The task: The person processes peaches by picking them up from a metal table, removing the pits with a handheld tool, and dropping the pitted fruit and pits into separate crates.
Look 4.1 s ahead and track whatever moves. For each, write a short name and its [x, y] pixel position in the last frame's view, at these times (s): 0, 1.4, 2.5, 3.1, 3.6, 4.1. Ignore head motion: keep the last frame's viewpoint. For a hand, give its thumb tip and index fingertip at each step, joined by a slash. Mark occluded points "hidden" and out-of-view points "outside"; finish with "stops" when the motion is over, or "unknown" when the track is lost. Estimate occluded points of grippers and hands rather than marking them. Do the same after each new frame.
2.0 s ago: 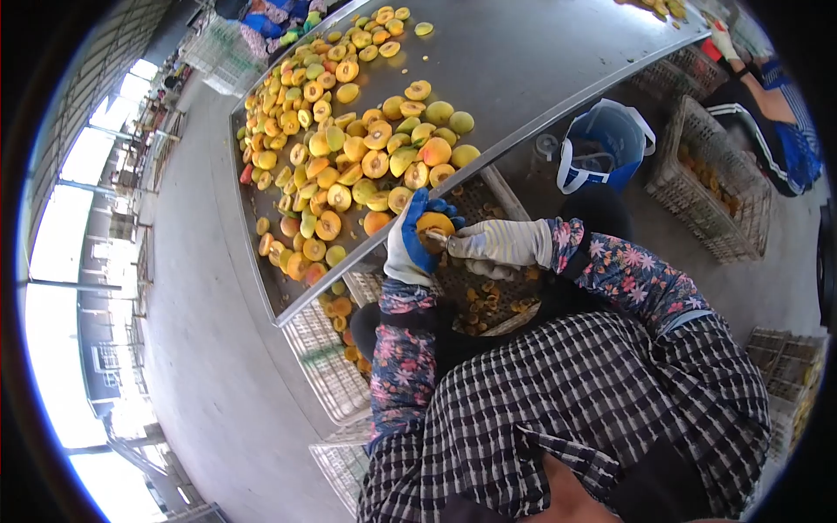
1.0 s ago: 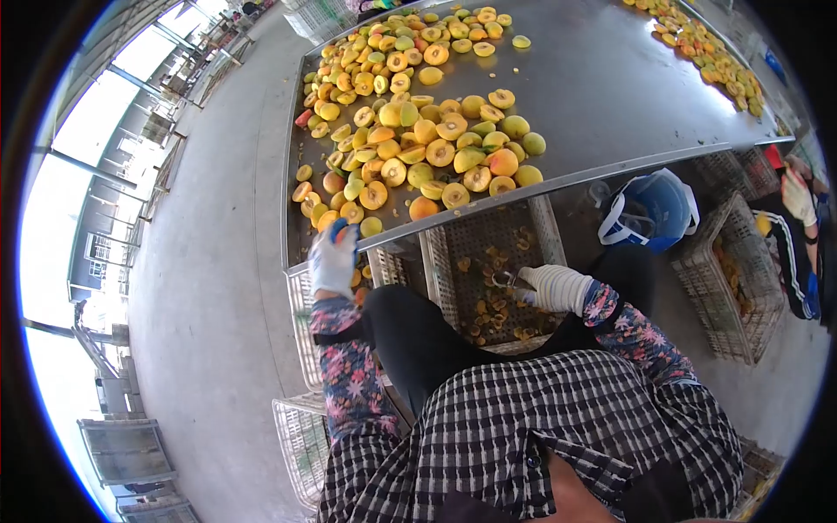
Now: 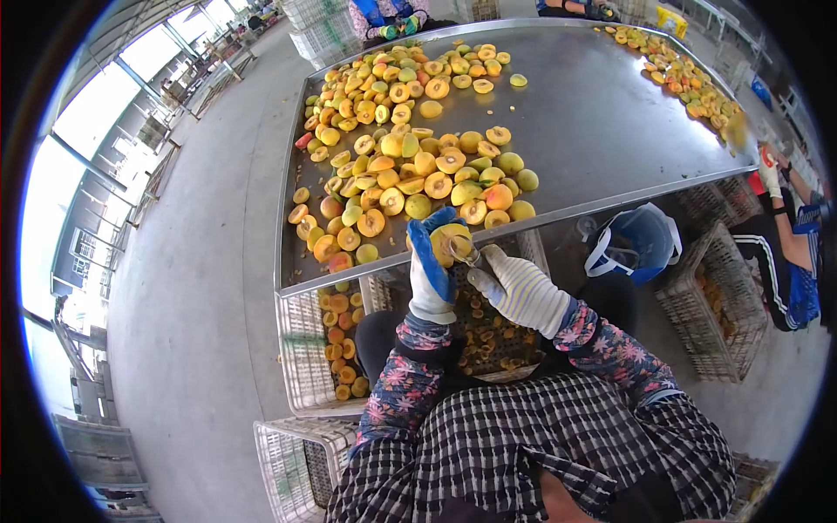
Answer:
metal pitting tool: [464, 252] [464, 280] [485, 276] [501, 262] [502, 307] [489, 306]
peach half: [450, 245] [457, 269] [482, 261] [469, 265] hidden hidden
left hand: [413, 227]/[446, 215] [428, 238]/[462, 248] [446, 225]/[482, 238] [432, 233]/[469, 242] [362, 251]/[362, 253] [432, 232]/[421, 221]
right hand: [476, 276]/[482, 258] [471, 287]/[472, 309] [494, 290]/[482, 291] [511, 286]/[507, 302] [516, 317]/[521, 310] [502, 318]/[508, 307]

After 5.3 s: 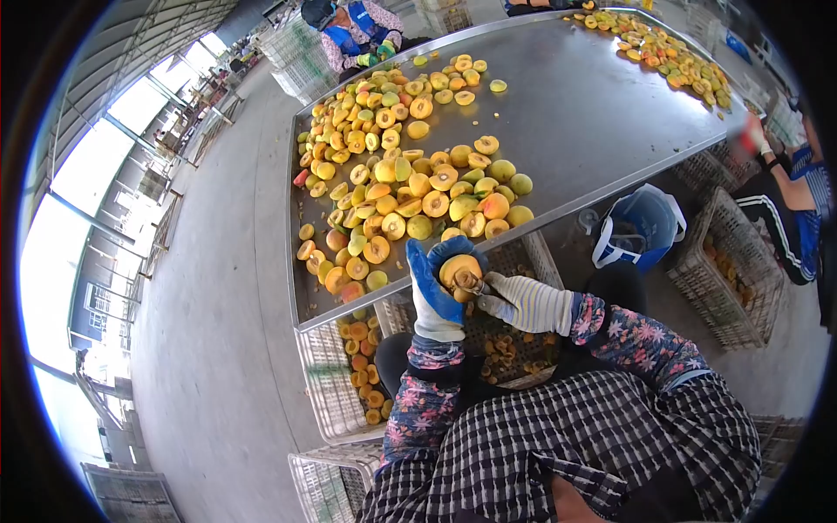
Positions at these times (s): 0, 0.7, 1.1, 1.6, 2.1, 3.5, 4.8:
metal pitting tool: [472, 285] [481, 283] [516, 329] [510, 325] [505, 306] [466, 275] [500, 299]
orange peach half: [459, 273] [476, 268] [381, 279] hidden hidden hidden hidden
red-blushed peach half: [494, 205] [494, 205] [494, 205] [476, 204] [455, 203] [447, 270] [441, 280]
left hand: [415, 246]/[457, 246] [444, 234]/[468, 245] [368, 271]/[372, 268] [519, 208]/[502, 189] [452, 205]/[446, 190] [414, 244]/[438, 237] [427, 251]/[439, 256]
right hand: [488, 305]/[486, 288] [497, 283]/[497, 317] [524, 335]/[516, 323] [528, 337]/[529, 322] [517, 321]/[503, 306] [480, 294]/[484, 273] [510, 307]/[509, 329]

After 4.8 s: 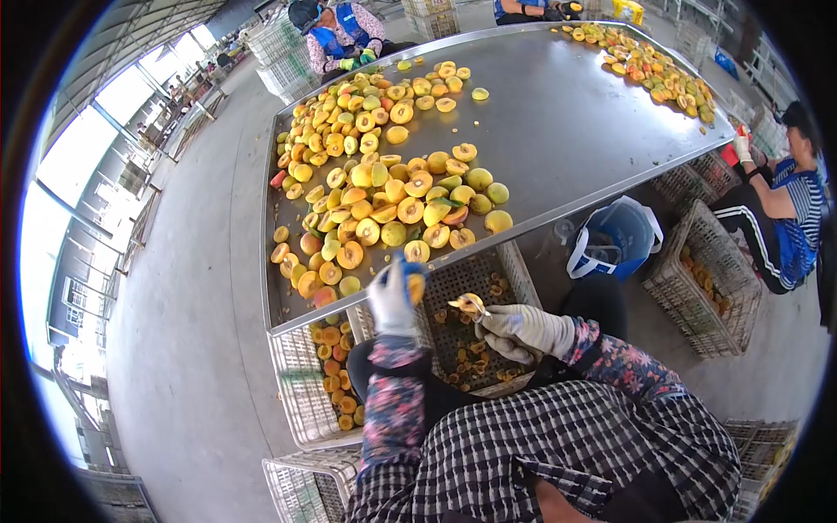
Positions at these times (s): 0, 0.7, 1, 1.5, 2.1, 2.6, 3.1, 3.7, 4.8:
metal pitting tool: [473, 309] [489, 324] [481, 310] [439, 279] [440, 275] [441, 293] [442, 305] [480, 336] [468, 272]
peach half: [437, 211] [441, 200] [415, 220] [427, 270] [420, 269] [428, 284] [439, 290] hidden hidden
peach half: [462, 195] [462, 195] [462, 195] [462, 195] [462, 195] [462, 195] [462, 195] [462, 195] [425, 238]
left hand: [401, 259]/[412, 264] [455, 203]/[430, 195] [400, 210]/[407, 198] [419, 265]/[419, 241] [416, 275]/[408, 245] [382, 281]/[420, 254] [412, 259]/[443, 264] [333, 282]/[329, 277] [393, 225]/[419, 207]
right hand: [484, 317]/[482, 338] [502, 337]/[502, 328] [495, 327]/[497, 311] [452, 296]/[456, 275] [447, 305]/[447, 287] [446, 316]/[448, 313] [453, 309]/[457, 334] [492, 353]/[485, 338] [480, 297]/[484, 279]

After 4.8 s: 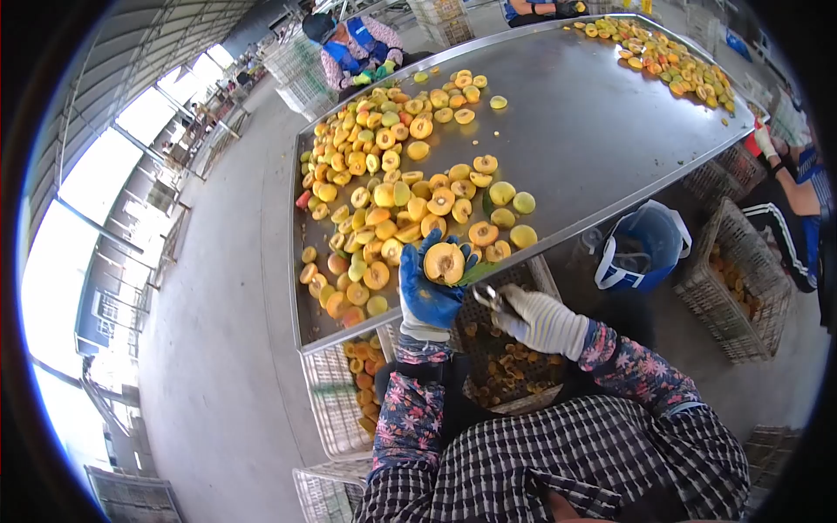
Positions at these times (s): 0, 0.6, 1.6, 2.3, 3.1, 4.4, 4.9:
metal pitting tool: [487, 297] [457, 306] [449, 312] [450, 331] [510, 352] [473, 308] [464, 321]
peach half: [443, 263] [438, 302] [437, 310] [443, 321] hidden hidden hidden
peach half: [483, 234] [483, 234] [483, 234] [483, 234] [483, 234] [439, 293] [447, 317]
left hand: [410, 253]/[436, 233] [406, 289]/[426, 280] [405, 308]/[422, 290] [417, 285]/[446, 295] [353, 308]/[353, 302] [404, 278]/[429, 267] [419, 296]/[442, 288]
right hand: [498, 321]/[503, 303] [467, 327]/[471, 297] [466, 334]/[460, 295] [458, 342]/[464, 353] [520, 370]/[511, 347] [485, 331]/[480, 303] [478, 339]/[478, 316]

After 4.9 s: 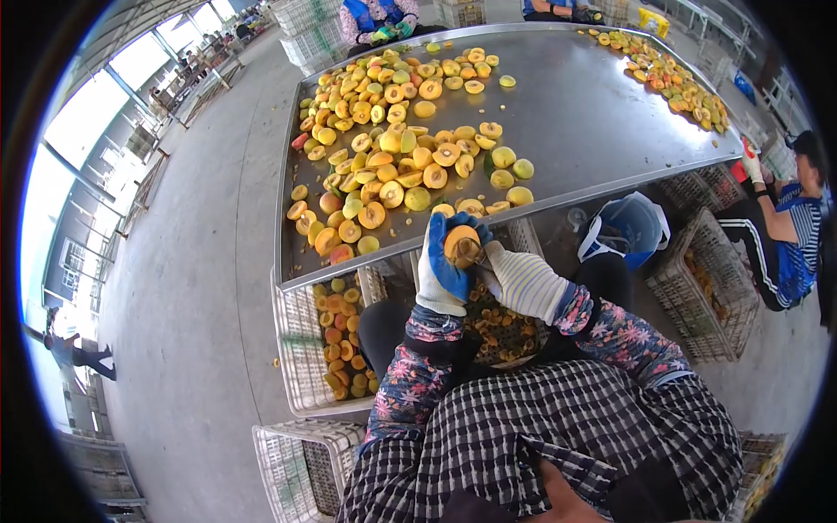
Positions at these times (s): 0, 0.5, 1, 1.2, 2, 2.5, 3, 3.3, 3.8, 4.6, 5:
metal pitting tool: [472, 255] [459, 268] [465, 267] [467, 266] [477, 264] [499, 286] [505, 298] [506, 294] [475, 232] [466, 250] [465, 254]
peach half: [460, 245] [439, 257] [423, 253] [415, 249] [473, 245] [441, 243] hidden hidden hidden hidden hidden
peach half: [469, 208] [469, 208] [469, 208] [469, 208] [469, 208] [469, 208] [469, 208] [477, 195] [458, 223] [456, 243] [456, 247]
left hand: [435, 220]/[458, 216] [415, 234]/[439, 230] [423, 246]/[417, 226] [398, 236]/[408, 225] [465, 222]/[474, 226] [416, 221]/[425, 220] [451, 201]/[430, 196] [483, 200]/[467, 193] [426, 207]/[452, 199] [445, 232]/[448, 221] [459, 248]/[446, 225]
right hand: [484, 275]/[486, 252] [472, 283]/[459, 254] [454, 278]/[440, 251] [447, 279]/[429, 258] [478, 276]/[478, 289] [508, 304]/[511, 299] [517, 313]/[520, 299] [517, 307]/[524, 297] [485, 255]/[492, 233] [485, 269]/[487, 249] [483, 276]/[483, 256]

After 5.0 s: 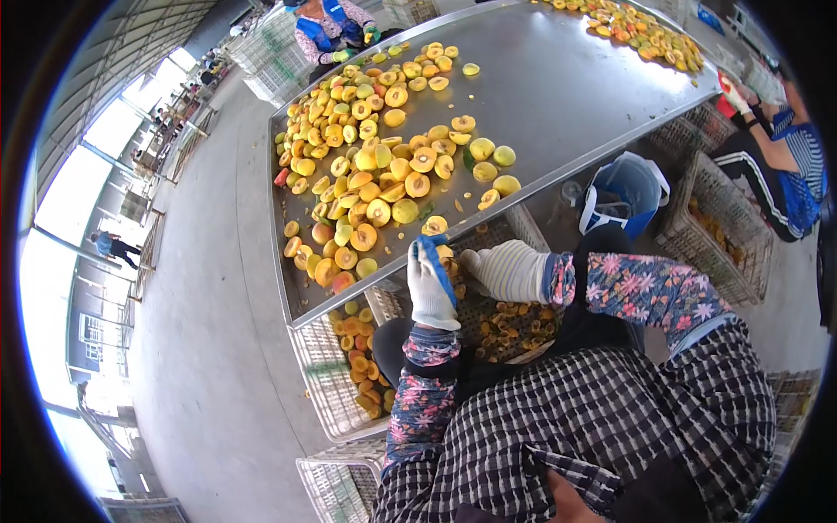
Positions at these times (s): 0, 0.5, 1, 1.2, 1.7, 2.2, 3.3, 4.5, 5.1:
metal pitting tool: [454, 262] [453, 268] [455, 275] [455, 278] [505, 310] [503, 296] [454, 253] [458, 279] [457, 274]
peach half: [434, 226] [434, 226] [434, 226] [434, 226] [434, 226] [441, 220] [423, 255] [448, 269] [452, 266]
left hand: [447, 256]/[431, 236] [414, 234]/[434, 229] [414, 239]/[447, 238] [429, 238]/[455, 240] [358, 268]/[354, 271] [451, 219]/[429, 213] [380, 246]/[411, 229] [404, 235]/[446, 246] [400, 240]/[455, 246]
right hand: [477, 279]/[474, 259] [466, 285]/[455, 272] [463, 289]/[469, 300] [465, 287]/[475, 308] [518, 323]/[511, 302] [507, 310]/[509, 302] [471, 277]/[458, 238] [469, 287]/[466, 293] [464, 285]/[472, 305]

